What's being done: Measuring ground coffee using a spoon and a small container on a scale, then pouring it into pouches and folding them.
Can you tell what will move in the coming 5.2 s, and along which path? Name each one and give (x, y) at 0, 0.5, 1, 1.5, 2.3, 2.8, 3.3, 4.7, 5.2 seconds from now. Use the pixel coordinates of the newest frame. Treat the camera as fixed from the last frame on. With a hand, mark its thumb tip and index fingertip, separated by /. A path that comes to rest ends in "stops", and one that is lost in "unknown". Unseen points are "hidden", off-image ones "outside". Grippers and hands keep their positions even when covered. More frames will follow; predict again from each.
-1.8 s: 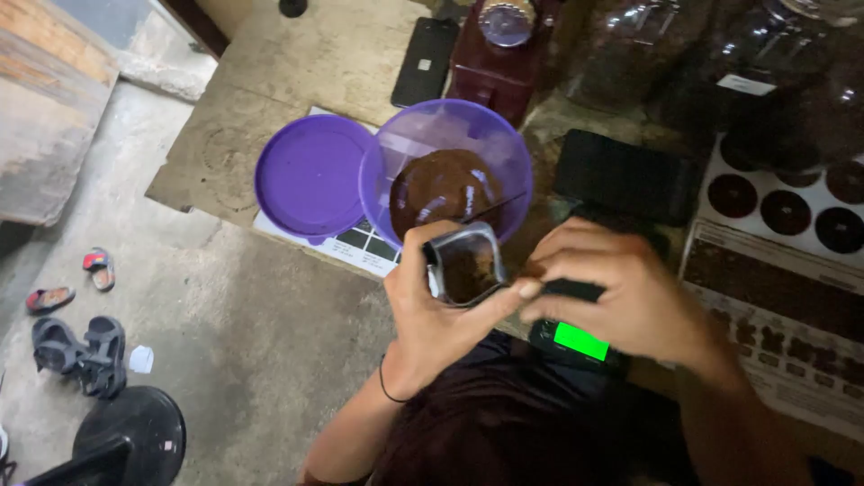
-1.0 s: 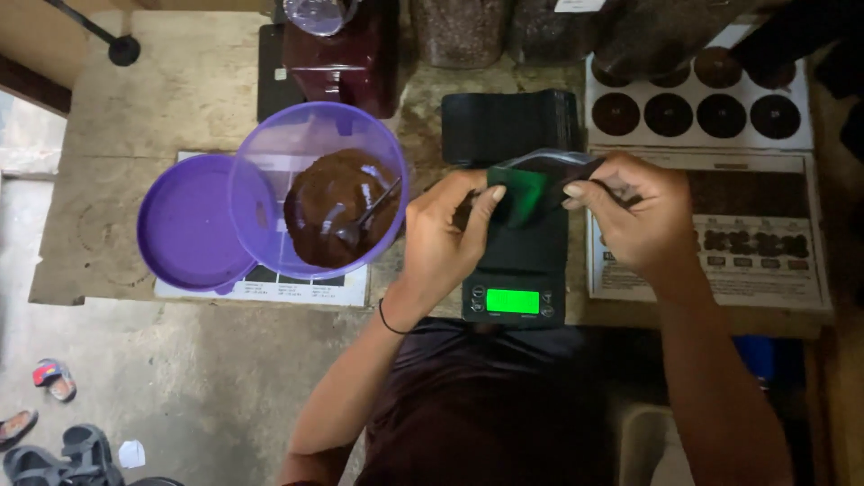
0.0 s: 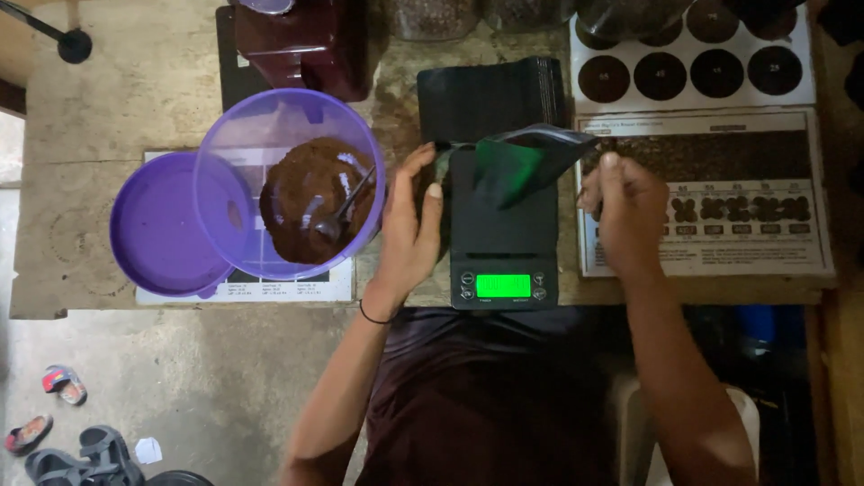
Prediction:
black coffee pouch: (529, 162) (529, 162) (464, 224) (270, 308) (216, 277) (229, 256) (224, 263) (222, 276) (216, 288)
black spoon: (347, 204) (347, 204) (347, 204) (324, 207) (297, 174) (277, 214) (315, 149) (317, 154) (334, 180)
left hand: (432, 186)/(433, 153) (461, 192)/(442, 144) (529, 253)/(428, 161) (284, 326)/(255, 279) (221, 291)/(171, 258) (244, 273)/(179, 234) (242, 279)/(171, 240) (252, 295)/(171, 258) (248, 302)/(167, 258)
right hand: (616, 152)/(585, 188) (589, 167)/(591, 152) (487, 257)/(509, 258) (314, 181)/(305, 177) (254, 159)/(254, 149) (200, 223)/(217, 223) (269, 91)/(288, 104) (256, 104)/(278, 125) (280, 194)/(285, 191)

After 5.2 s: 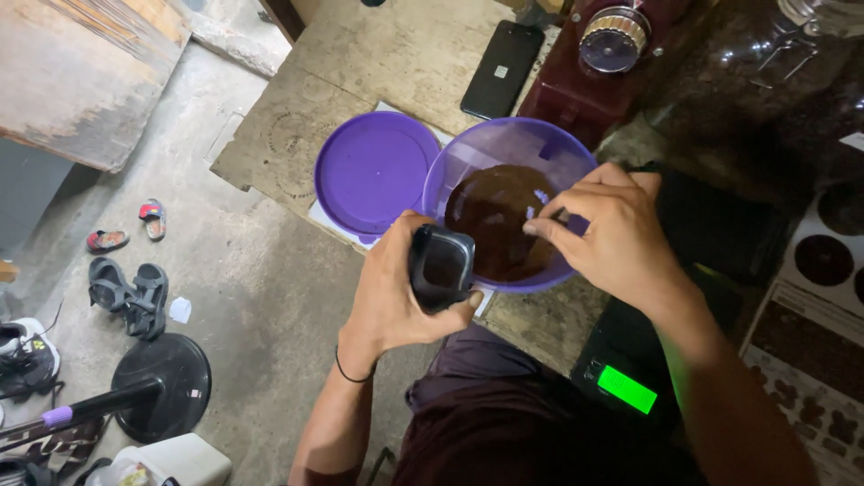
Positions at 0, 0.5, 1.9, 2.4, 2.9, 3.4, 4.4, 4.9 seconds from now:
black coffee pouch: (441, 267) (525, 296) (737, 317) (724, 310) (724, 310) (762, 315) (800, 349) (823, 378)
black spoon: (547, 220) (566, 227) stops
left hand: (476, 300)/(440, 231) (584, 342)/(532, 263) (699, 309)/(723, 296) (629, 286)/(658, 262) (638, 283)/(666, 264) (760, 342)/(778, 287) (849, 345)/(840, 356) (794, 325)/(777, 359)
right hand: (534, 222)/(543, 224) (648, 271)/(655, 277) (768, 347)/(788, 338) (824, 350)/(787, 374) (802, 356)/(794, 351) (798, 338)/(793, 331) (827, 343)/(833, 342) outside

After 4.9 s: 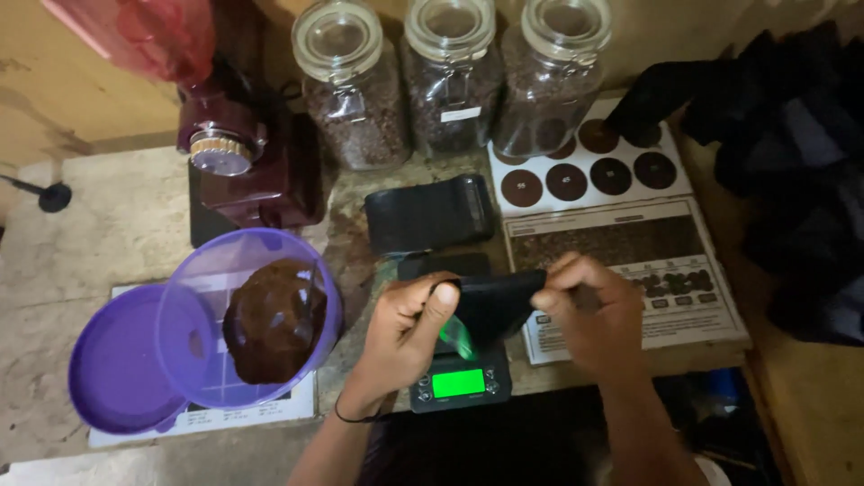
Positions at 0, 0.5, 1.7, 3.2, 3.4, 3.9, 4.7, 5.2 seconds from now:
black coffee pouch: (494, 305) (583, 244) (663, 113) (630, 119) stops
black coffee pouch: (427, 215) (427, 215) (427, 215) (430, 215) (434, 214) (423, 204) (408, 197) (408, 198)
left hand: (442, 286)/(457, 315) (572, 275)/(550, 225) (641, 152)/(625, 132) (411, 219)/(399, 198) (418, 221)/(407, 192) (433, 202)/(418, 197) (428, 204)/(424, 199) (438, 208)/(433, 198)
right hand: (535, 290)/(547, 303) (607, 248)/(600, 253) (659, 156)/(703, 127) (441, 230)/(449, 178) (441, 230)/(444, 179) (438, 205)/(449, 184) (437, 221)/(438, 202) (446, 214)/(443, 205)

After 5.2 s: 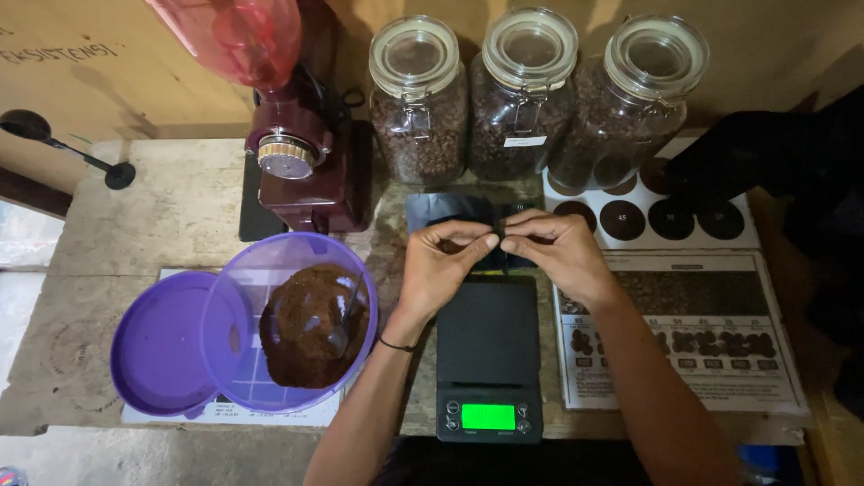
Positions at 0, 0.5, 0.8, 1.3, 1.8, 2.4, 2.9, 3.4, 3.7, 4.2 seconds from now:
black coffee pouch: (462, 220) (461, 220) (462, 220) (463, 219) (460, 221) (450, 234) (438, 235) (444, 231) (448, 232) (438, 233)
left hand: (497, 238)/(492, 227) (497, 237)/(494, 226) (496, 237)/(492, 226) (494, 235)/(492, 227) (502, 242)/(494, 231) (485, 238)/(487, 247) (479, 238)/(475, 252) (482, 241)/(478, 263) stops

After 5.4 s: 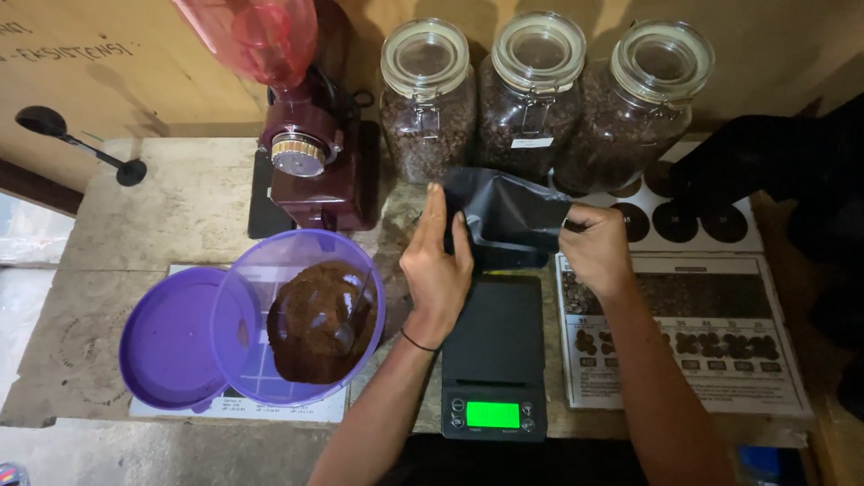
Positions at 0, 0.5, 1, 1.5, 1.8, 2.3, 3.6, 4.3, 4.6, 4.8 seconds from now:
black coffee pouch: (506, 211) (507, 212) (509, 220) (518, 214) (523, 219) (532, 226) (547, 218) (544, 215) (535, 239) (525, 275)
left hand: (457, 217)/(437, 183) (450, 210)/(440, 192) (446, 206)/(447, 211) (446, 213)/(449, 218) (453, 213)/(456, 222) (456, 219)/(472, 222) (459, 219)/(471, 233) (468, 227)/(472, 233) (505, 245)/(474, 218) (542, 329)/(542, 226)
right hand: (542, 219)/(541, 202) (538, 223)/(534, 205) (551, 233)/(552, 215) (572, 232)/(569, 211) (575, 241)/(574, 219) (581, 242)/(580, 224) (600, 239)/(605, 210) (586, 236)/(599, 214) (587, 246)/(598, 223) (557, 281)/(542, 263)

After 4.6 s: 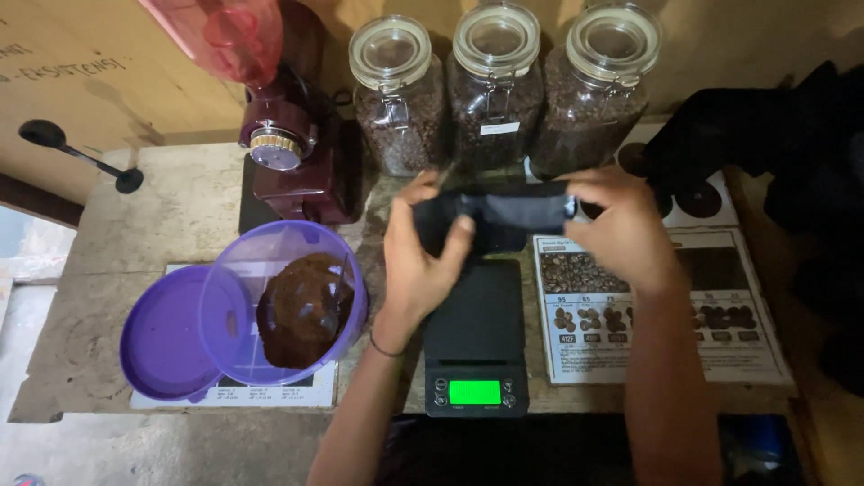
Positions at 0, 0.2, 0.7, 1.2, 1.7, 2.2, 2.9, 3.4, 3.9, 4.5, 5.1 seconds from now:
black coffee pouch: (497, 216) (487, 249) (458, 313) (410, 353) (332, 447) (166, 412) (185, 421) (200, 427) (197, 405) (186, 398) (205, 394)
black spoon: (336, 289) (336, 289) (336, 289) (336, 289) (340, 294) (357, 282) (358, 262) (359, 262) (351, 257) (369, 262) (344, 285)
translucent purple tub of ground coffee: (283, 304) (283, 304) (283, 304) (283, 304) (283, 304) (283, 304) (275, 312) (270, 316) (261, 314) (281, 304) (281, 304)
left hand: (465, 221)/(433, 197) (506, 299)/(495, 199) (484, 329)/(489, 286) (452, 355)/(425, 317) (357, 446)/(336, 406) (208, 399)/(168, 391) (228, 402)/(177, 386) (233, 408)/(182, 394) (225, 397)/(180, 381) (221, 388)/(180, 369) (236, 401)/(175, 367)
right hand: (551, 222)/(558, 199) (521, 255)/(505, 238) (473, 330)/(463, 304) (398, 318)/(425, 339) (309, 299)/(304, 294) (322, 297)/(324, 292) (317, 283)/(307, 277) (316, 286)/(307, 285) (302, 282)/(299, 279) (325, 287)/(326, 282) (288, 305)/(294, 297)

